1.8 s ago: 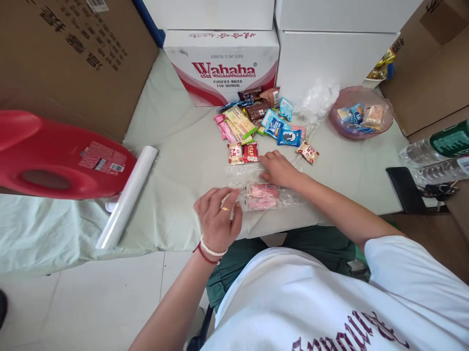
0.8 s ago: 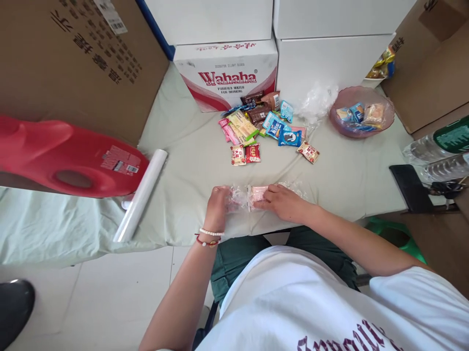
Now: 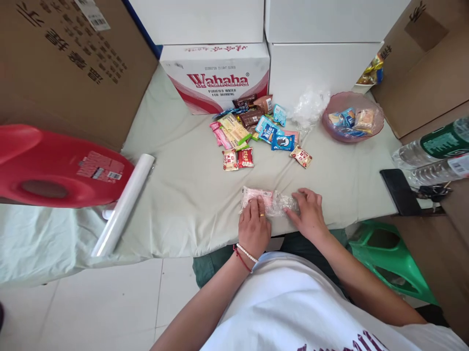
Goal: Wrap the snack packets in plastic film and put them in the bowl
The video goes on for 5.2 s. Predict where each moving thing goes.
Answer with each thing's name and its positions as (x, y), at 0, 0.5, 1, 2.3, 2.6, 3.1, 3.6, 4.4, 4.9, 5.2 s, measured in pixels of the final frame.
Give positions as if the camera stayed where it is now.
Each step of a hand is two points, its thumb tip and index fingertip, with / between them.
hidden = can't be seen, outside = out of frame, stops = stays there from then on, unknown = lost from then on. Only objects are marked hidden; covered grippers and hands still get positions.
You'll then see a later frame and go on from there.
pink snack packet: (257, 199) (249, 197) (249, 192) (345, 112) hidden hidden hidden hidden hidden hidden
clear plastic film sheet: (273, 202) (247, 197) (247, 192) (344, 113) hidden hidden hidden hidden hidden hidden
clear plastic film sheet: hidden hidden hidden hidden (310, 111) (317, 145) (282, 199) (276, 199) (275, 209) (270, 209)
left hand: (263, 219)/(262, 197) (262, 218)/(264, 203) (233, 230)/(238, 226) (214, 217)/(213, 212) (213, 217)/(214, 212) (236, 213)/(238, 211) (283, 204)/(276, 204) (259, 196)/(266, 203) (249, 193)/(250, 185) (255, 192)/(253, 194)
right hand: (288, 208)/(290, 199) (251, 196)/(250, 194) (246, 201)/(245, 195) (345, 103)/(350, 103) (315, 114)/(310, 109) (322, 148)/(325, 148) (297, 201)/(295, 193) (284, 204)/(288, 204) (290, 210)/(291, 211) (290, 224)/(286, 214)

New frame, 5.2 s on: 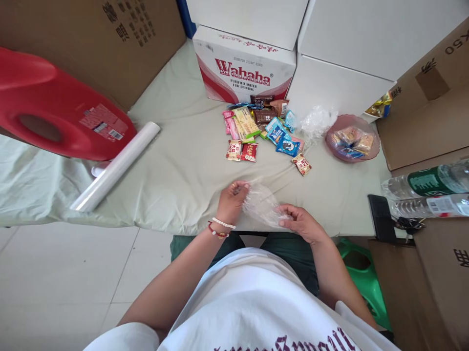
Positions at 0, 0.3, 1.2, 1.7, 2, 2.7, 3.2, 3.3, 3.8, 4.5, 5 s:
clear plastic film sheet: (262, 205) (267, 199) (260, 191) (275, 216) (265, 214) (260, 195) (261, 193) (261, 193) (270, 193) (256, 197) (256, 197)
small crumpled film wad: hidden hidden hidden hidden (332, 162) (332, 162) (332, 162) (332, 162) (332, 162) (324, 158) (313, 118)
left hand: (252, 184)/(249, 187) (238, 178)/(238, 187) (249, 191)/(238, 180) (269, 192)/(266, 198) (264, 195)/(259, 196) (214, 183)/(214, 176) (224, 198)/(223, 199) (223, 193)/(219, 198) (251, 175)/(247, 173) (238, 201)/(241, 183) (239, 205)/(239, 183)
right hand: (278, 222)/(275, 213) (294, 221)/(289, 214) (270, 196)/(265, 197) (285, 202)/(285, 203) (279, 203)/(281, 202) (284, 194)/(285, 194) (286, 197)/(286, 197) (284, 196)/(285, 197) (284, 198)/(285, 199) (327, 162)/(323, 159) (313, 114)/(317, 96)

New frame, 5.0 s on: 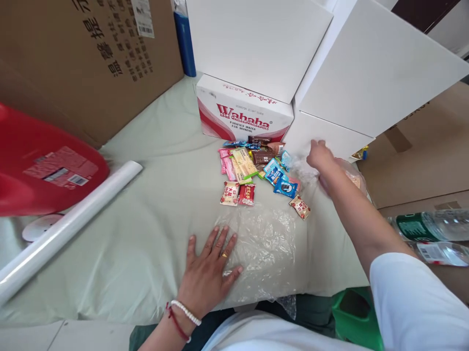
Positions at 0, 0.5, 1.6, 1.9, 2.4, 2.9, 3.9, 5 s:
clear plastic film sheet: (262, 253) (262, 253) (262, 253) (262, 253) (262, 253) (252, 254) (250, 258) (246, 237)
reddish-brown snack packet: (276, 148) (277, 146) (256, 237) (249, 244) (257, 246) (257, 246) (245, 248) (251, 247)
left hand: (237, 263)/(238, 235) (232, 260)/(236, 235) (233, 264)/(230, 236) (232, 264)/(229, 236) (197, 277)/(218, 255) (208, 287)/(219, 277) (203, 273)/(215, 250) (172, 236)/(172, 230)
right hand: (309, 157)/(311, 142) (276, 145)/(279, 148) (258, 246)/(251, 227) (255, 254)/(246, 235) (278, 295)/(268, 289) (295, 290)/(279, 272) (250, 257)/(242, 238) (285, 224)/(281, 217)

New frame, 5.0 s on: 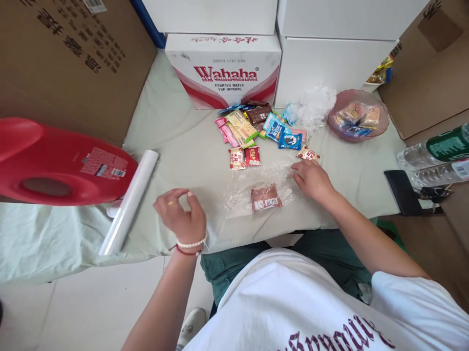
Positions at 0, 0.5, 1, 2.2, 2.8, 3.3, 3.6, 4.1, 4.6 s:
clear plastic film sheet: (260, 192) (265, 193) (258, 201) (253, 192) (339, 127) (343, 120) (345, 116) hidden hidden
reddish-brown snack packet: (265, 199) (267, 197) (260, 201) (254, 192) (339, 126) (342, 119) (344, 115) (346, 130) (346, 130)
clear plastic film sheet: hidden hidden hidden hidden hidden hidden hidden (302, 116) (299, 148)
left hand: (195, 197)/(194, 193) (256, 209)/(268, 196) (232, 193)/(231, 191) (260, 221)/(265, 210) (219, 213)/(220, 210) (218, 214)/(220, 210) (217, 214)/(220, 210) (217, 214)/(220, 211) (217, 211)/(218, 207)
right hand: (292, 173)/(289, 169) (265, 181)/(260, 181) (267, 207)/(253, 206) (254, 200)/(250, 198) (350, 131)/(345, 125) unknown

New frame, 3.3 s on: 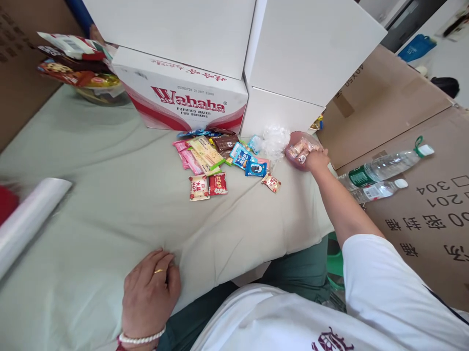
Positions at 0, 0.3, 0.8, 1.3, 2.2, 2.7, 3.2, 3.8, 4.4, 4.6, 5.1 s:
reddish-brown snack packet: (297, 156) (298, 153) (301, 165) stops
clear plastic film sheet: hidden hidden (265, 150) (264, 184) (237, 216) (238, 215) (238, 225) (242, 227) (234, 227) (227, 231) (236, 230)
large crumpled film wad: hidden hidden hidden (267, 154) (281, 165) stops
left hand: (170, 263)/(175, 257) (169, 264)/(174, 258) (169, 265)/(174, 259) (171, 263)/(172, 256) (221, 227)/(216, 230) (236, 219)/(228, 221) (200, 230)/(194, 230) (231, 231)/(230, 231) (215, 222)/(209, 228) (199, 221)/(197, 234) (211, 231)/(209, 216)

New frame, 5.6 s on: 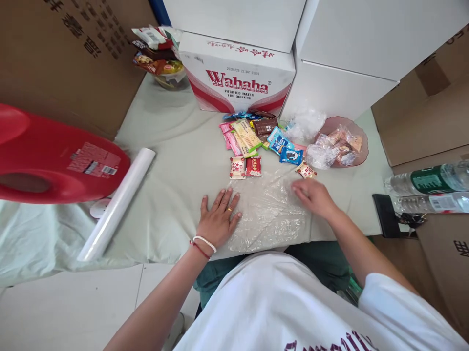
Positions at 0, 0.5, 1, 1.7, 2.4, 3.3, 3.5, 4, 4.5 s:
dark brown snack packet: (265, 126) (264, 127) (270, 128) (279, 135) stops
yellow and green wafer packet: (247, 137) (247, 137) (247, 137) (241, 139) (287, 193) (262, 211) (261, 216) (273, 198) (261, 204)
right hand: (293, 188)/(288, 190) (262, 131)/(267, 122) (268, 132)/(279, 124) (240, 152)/(248, 138) (290, 187)/(286, 188) (263, 221)/(263, 202) (266, 226)/(262, 209) (275, 209)/(271, 191) (283, 229)/(277, 209)

